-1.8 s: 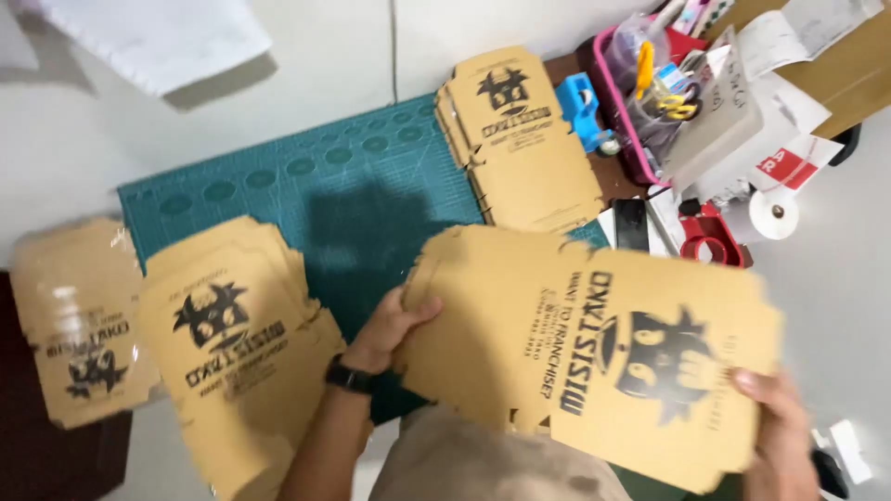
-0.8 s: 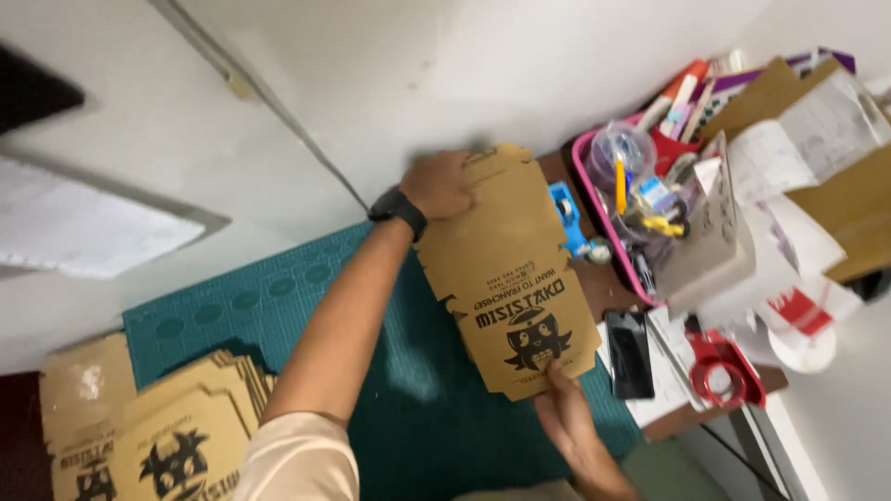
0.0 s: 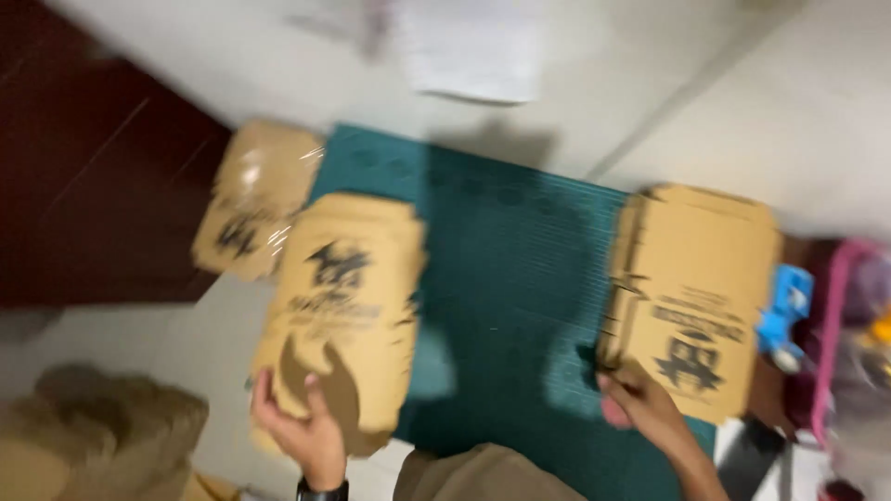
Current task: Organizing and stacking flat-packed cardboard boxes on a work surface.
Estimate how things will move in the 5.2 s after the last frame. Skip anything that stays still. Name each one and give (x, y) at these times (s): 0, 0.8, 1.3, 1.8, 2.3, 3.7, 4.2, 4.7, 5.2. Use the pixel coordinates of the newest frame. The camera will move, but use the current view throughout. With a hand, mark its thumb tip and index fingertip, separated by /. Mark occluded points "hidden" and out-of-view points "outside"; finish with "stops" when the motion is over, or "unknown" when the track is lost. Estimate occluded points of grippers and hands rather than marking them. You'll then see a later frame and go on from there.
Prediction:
bundle of flat printed cardboard boxes: (338, 323) (317, 329) (312, 331) (282, 334) (416, 374) (582, 432) (587, 431) (583, 426) (582, 414)
left hand: (306, 379)/(262, 376) (283, 419)/(265, 407) (277, 424)/(271, 414) (239, 441)/(225, 420) (304, 414)/(287, 371) (486, 405)/(469, 364) (498, 408)/(470, 367) (488, 402)/(466, 354) (491, 392)/(473, 350)
right hand: (602, 378)/(607, 391) (317, 224)/(355, 207) (302, 232)/(344, 212) (297, 226)/(322, 209) (548, 360)/(557, 336) (660, 499)/(742, 496) (660, 487)/(729, 475) (668, 487)/(748, 486) (682, 478)/(686, 458)

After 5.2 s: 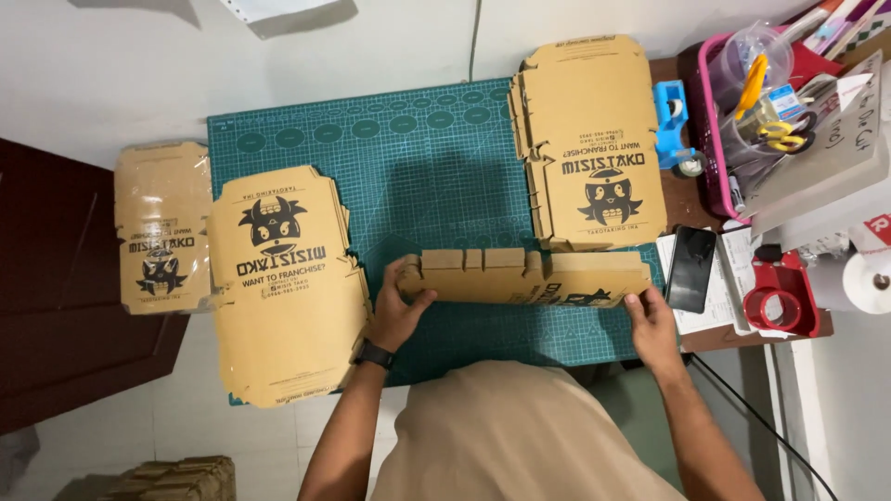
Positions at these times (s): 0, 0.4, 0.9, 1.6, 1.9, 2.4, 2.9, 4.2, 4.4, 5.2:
bundle of flat printed cardboard boxes: (529, 278) (533, 281) (466, 372) (546, 434) (564, 446) (530, 495) outside (526, 481) (529, 475) (517, 466)
left hand: (436, 289)/(409, 263) (391, 249)/(399, 236) (354, 301)/(380, 305) (476, 330)/(506, 262) (538, 423)/(509, 364) (506, 493)/(450, 403) outside/(433, 421) (473, 488)/(520, 372) (472, 482)/(520, 368) (468, 471)/(515, 352)
right hand: (632, 294)/(630, 277) (712, 311)/(687, 257) (608, 354)/(560, 326) (595, 488)/(546, 399) outside/(550, 419) outside/(545, 493) outside/(537, 468) outside/(605, 483) outside/(605, 477) outside/(599, 472)

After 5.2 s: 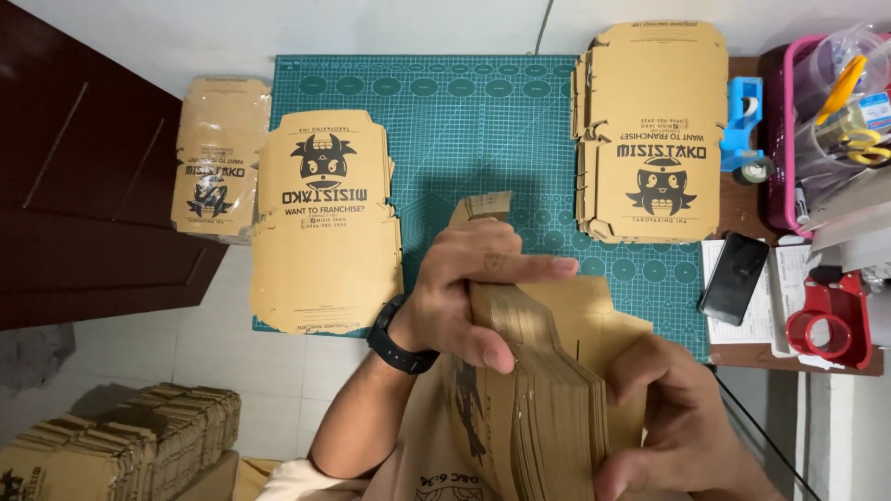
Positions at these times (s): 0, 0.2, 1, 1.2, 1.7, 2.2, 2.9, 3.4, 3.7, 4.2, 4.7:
right hand: (607, 486)/(625, 408) (608, 482)/(628, 408) (605, 496)/(615, 419) (604, 486)/(620, 418) (612, 473)/(628, 420) outside/(628, 411) (608, 472)/(630, 408) (608, 494)/(609, 418) (594, 474)/(613, 419) (607, 435)/(628, 393) (585, 491)/(607, 416)

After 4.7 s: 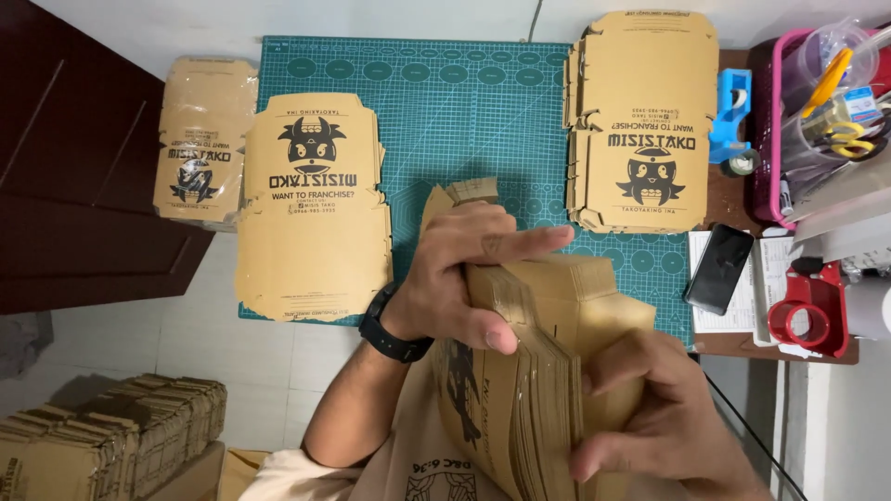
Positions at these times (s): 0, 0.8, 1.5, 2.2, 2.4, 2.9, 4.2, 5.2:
bundle of flat printed cardboard boxes: (543, 362) (548, 359) (547, 356) (547, 354) (543, 355) (545, 356) (543, 359) (549, 325)
left hand: (508, 344)/(556, 238) (516, 341)/(562, 232) (516, 334)/(562, 225) (522, 332)/(559, 214) (514, 335)/(553, 216) (515, 339)/(556, 223) (513, 341)/(551, 224) (463, 308)/(515, 296)
right hand: (575, 470)/(598, 397) (592, 402)/(575, 406) (580, 452)/(596, 399) (566, 464)/(594, 393) (574, 451)/(596, 393) (573, 448)/(599, 398) (560, 450)/(590, 401) (562, 376)/(617, 250)

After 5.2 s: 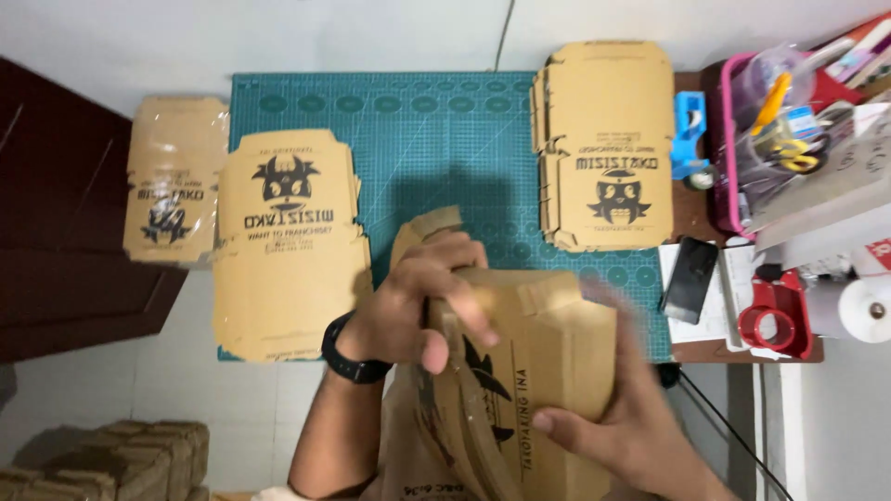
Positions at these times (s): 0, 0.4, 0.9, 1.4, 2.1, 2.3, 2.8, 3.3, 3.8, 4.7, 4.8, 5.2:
bundle of flat printed cardboard boxes: (522, 369) (530, 331) (621, 269) (634, 322) (526, 305) (518, 297) (515, 301) (510, 303) (609, 178) (602, 144) stops
few flat printed cardboard box sheets: (443, 397) (401, 363) (294, 269) (296, 266) (273, 257) stops
left hand: (436, 368)/(488, 344) (382, 422)/(365, 367) (181, 160)/(189, 189) (213, 170)/(189, 176) (433, 265)/(435, 253) (426, 289)/(423, 275) (446, 309)/(413, 267) (431, 300)/(409, 280) (601, 89)/(605, 50) (501, 145)/(502, 128) (449, 169)/(446, 154) (262, 357)/(218, 399)
right hand: (539, 417)/(582, 286) (582, 382)/(573, 326) (745, 288)/(722, 251) (830, 367)/(804, 332) (637, 337)/(644, 306) (622, 338)/(635, 318) (624, 330)/(671, 298) (615, 331)/(623, 314) (662, 274)/(651, 267) (619, 265)/(607, 269) (625, 270)/(615, 278) (462, 250)/(460, 252)

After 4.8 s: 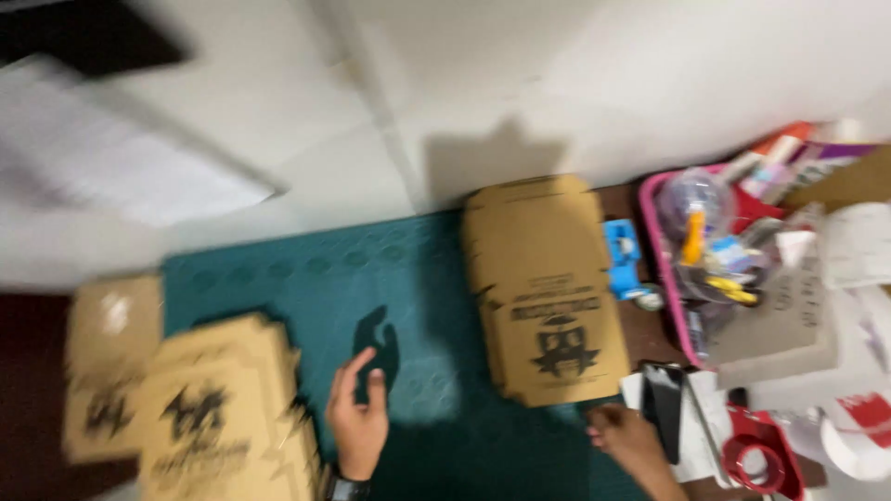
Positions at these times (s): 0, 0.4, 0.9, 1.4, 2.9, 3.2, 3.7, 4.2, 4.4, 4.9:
bundle of flat printed cardboard boxes: (219, 436) (219, 436) (244, 462) (243, 445) (249, 463) (347, 450) (478, 443) (478, 477) (474, 488) (479, 471)
left hand: (372, 374)/(368, 353) outside outside outside outside outside (353, 499)/(337, 456) outside/(324, 471) outside/(319, 477) outside/(334, 461)
right hand: (591, 420)/(583, 426) (404, 443)/(406, 437) (154, 397)/(190, 368) (154, 385)/(185, 335) (179, 418)/(202, 381) (391, 429)/(392, 378) (570, 492)/(585, 463) outside outside outside

